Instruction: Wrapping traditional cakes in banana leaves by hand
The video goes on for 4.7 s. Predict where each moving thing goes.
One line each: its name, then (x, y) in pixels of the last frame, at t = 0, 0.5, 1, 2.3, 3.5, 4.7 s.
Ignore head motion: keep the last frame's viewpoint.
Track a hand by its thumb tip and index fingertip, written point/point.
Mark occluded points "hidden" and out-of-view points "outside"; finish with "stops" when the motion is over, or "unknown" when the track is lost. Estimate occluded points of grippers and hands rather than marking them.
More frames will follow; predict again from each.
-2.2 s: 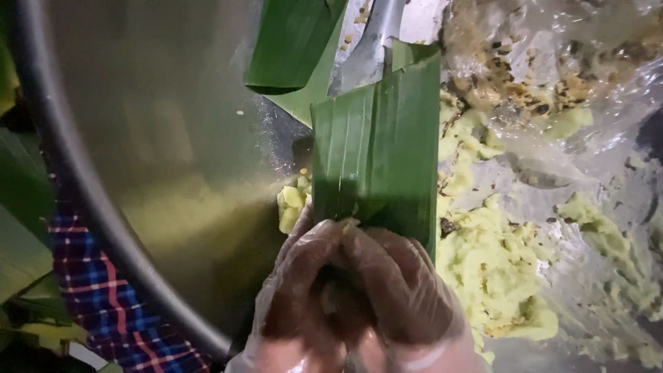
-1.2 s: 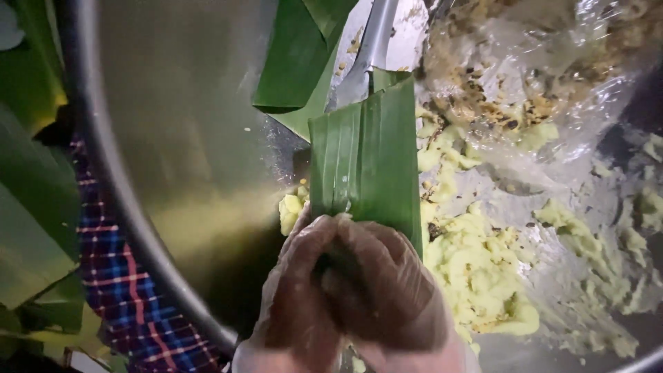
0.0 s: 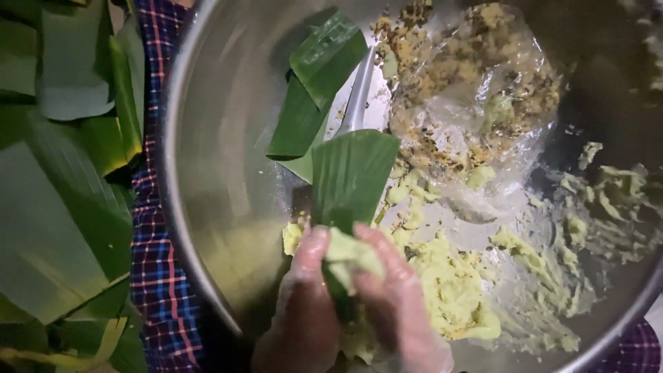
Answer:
banana leaf wrapper: (350, 197) (379, 218) (376, 228) (409, 247) stops
lump of pale green dough: (352, 256) (419, 249) (422, 266) (484, 257) (377, 190) (397, 175)
left hand: (306, 235)/(346, 198) (310, 224)/(340, 192) (355, 271)/(329, 190) (435, 236)/(452, 205) (369, 165)/(377, 154) (385, 152)/(400, 132)
right hand: (356, 270)/(360, 226) (410, 253)/(397, 214) (423, 276)/(418, 246) (501, 269)/(501, 231) (413, 110)/(419, 73) (439, 138)/(430, 145)

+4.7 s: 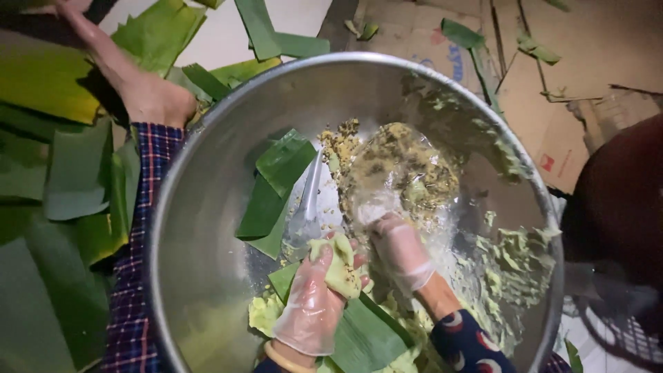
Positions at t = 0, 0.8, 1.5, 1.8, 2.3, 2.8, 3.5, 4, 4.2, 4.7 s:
banana leaf wrapper: (357, 329) (357, 329) (357, 329) (357, 329) (357, 329) (376, 319) (363, 292) (325, 342) (340, 271) (350, 281)
lump of pale green dough: (339, 265) (361, 280) (359, 286) (341, 306) (345, 337) (456, 318) (367, 299) (324, 279) (315, 277) (351, 252)
left hand: (325, 248)/(338, 230) (353, 286)/(368, 267) (338, 276)/(353, 229) (315, 272)/(337, 229) (318, 287)/(348, 235) (345, 338)/(334, 337) (340, 298)/(358, 258) (318, 287)/(317, 256) (289, 272)/(329, 235) (320, 252)/(352, 230)
right hand: (372, 229)/(367, 236) (363, 282)/(387, 236) (355, 284)/(357, 244) (366, 280)/(357, 259) (328, 340)/(325, 298) (472, 301)/(465, 278) (375, 302)/(376, 260) (328, 299)/(320, 261) (345, 352)/(325, 285) (344, 300)/(350, 253)

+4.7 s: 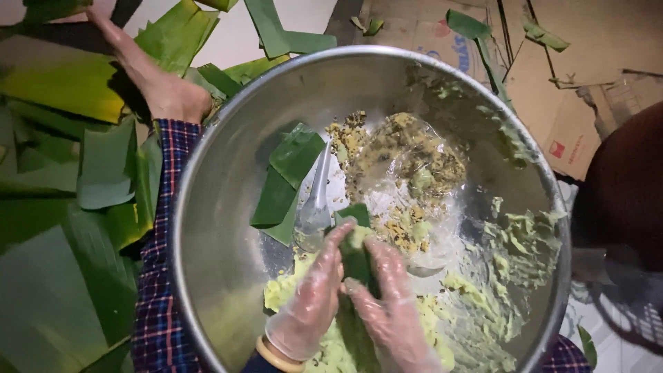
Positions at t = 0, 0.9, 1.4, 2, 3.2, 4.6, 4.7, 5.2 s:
banana leaf wrapper: (356, 264) (366, 272) (338, 265) (330, 266) (329, 265) (326, 268) stops
lump of pale green dough: (357, 239) (363, 269) (338, 247) (324, 256) (314, 263) stops
left hand: (329, 237)/(359, 220) (333, 263)/(346, 248) (305, 276)/(315, 243) (299, 270)/(309, 241) (290, 252)/(305, 232) (296, 244)/(312, 234) stops
right hand: (351, 283)/(357, 241) (386, 268)/(385, 239) (340, 282)/(336, 271) (332, 287)/(324, 280) (364, 269)/(362, 252) (334, 281)/(337, 257) (336, 281)/(338, 256) (336, 281)/(331, 262)

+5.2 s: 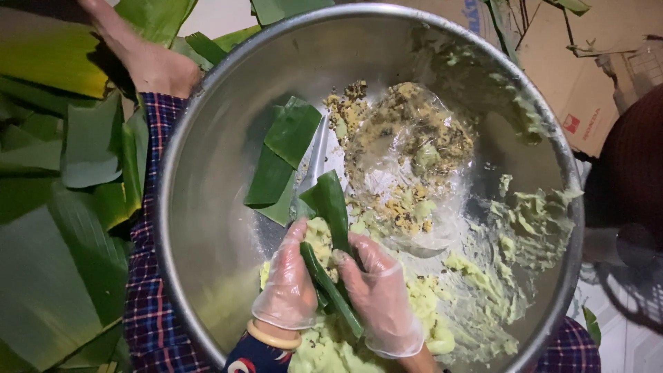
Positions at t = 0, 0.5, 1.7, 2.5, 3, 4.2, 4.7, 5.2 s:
left hand: (299, 226)/(317, 214) (298, 228)/(314, 217) (300, 235)/(313, 223) (299, 232)/(313, 219) (302, 231)/(314, 219) (302, 231)/(316, 222) (343, 258)/(343, 236) (298, 236)/(300, 231)

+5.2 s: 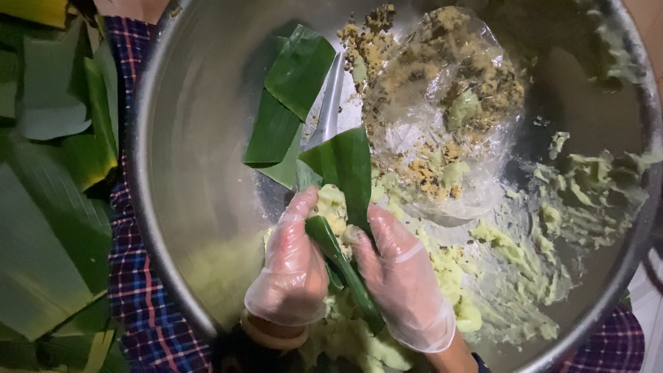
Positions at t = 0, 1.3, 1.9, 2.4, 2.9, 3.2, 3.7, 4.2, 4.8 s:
left hand: (302, 201)/(305, 195) (306, 207)/(308, 185) (304, 216)/(304, 199) (313, 232)/(305, 198) (312, 236)/(307, 196) (322, 233)/(311, 199) (321, 225)/(312, 197) (327, 227)/(310, 197) (328, 230)/(325, 198)

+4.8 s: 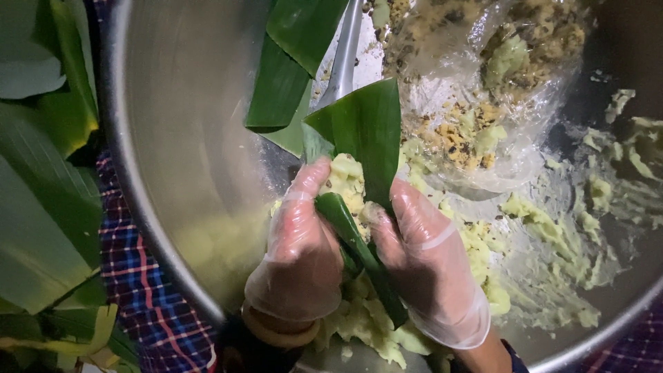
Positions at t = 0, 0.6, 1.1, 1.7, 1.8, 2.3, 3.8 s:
left hand: (340, 202)/(337, 164) (340, 198)/(321, 163) (343, 199)/(325, 162) (346, 202)/(324, 167) (333, 199)/(322, 165) (359, 203)/(347, 163) (280, 199)/(352, 154)
right hand: (377, 220)/(366, 174) (376, 220)/(368, 186) (376, 219)/(370, 189) (378, 219)/(372, 179) (377, 218)/(372, 187) (381, 218)/(371, 184) (378, 230)/(365, 181)

